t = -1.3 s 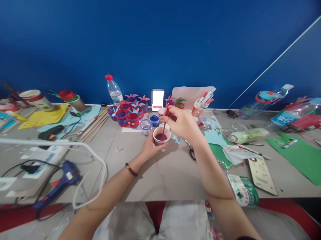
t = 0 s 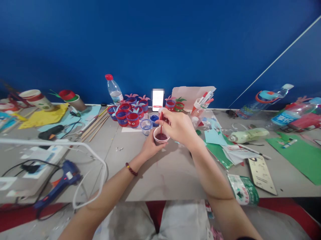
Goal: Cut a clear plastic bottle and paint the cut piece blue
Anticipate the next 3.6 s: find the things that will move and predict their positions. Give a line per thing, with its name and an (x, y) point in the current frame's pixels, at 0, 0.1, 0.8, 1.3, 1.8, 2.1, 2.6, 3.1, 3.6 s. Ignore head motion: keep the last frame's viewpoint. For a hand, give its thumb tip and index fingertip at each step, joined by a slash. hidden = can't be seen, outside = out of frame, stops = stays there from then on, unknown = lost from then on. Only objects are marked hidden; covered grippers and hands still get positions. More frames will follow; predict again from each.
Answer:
red paintbrush: (161, 124) (162, 123) (167, 119) (166, 120) (163, 126) (164, 124) (167, 120) (166, 120) (163, 127)
right hand: (158, 120)/(160, 121) (159, 120)/(160, 120) (166, 112)/(169, 115) (164, 116)/(166, 119) (160, 122)/(162, 124) (160, 122)/(163, 123) (164, 114)/(168, 119) (164, 116)/(167, 121) (160, 123)/(160, 128)

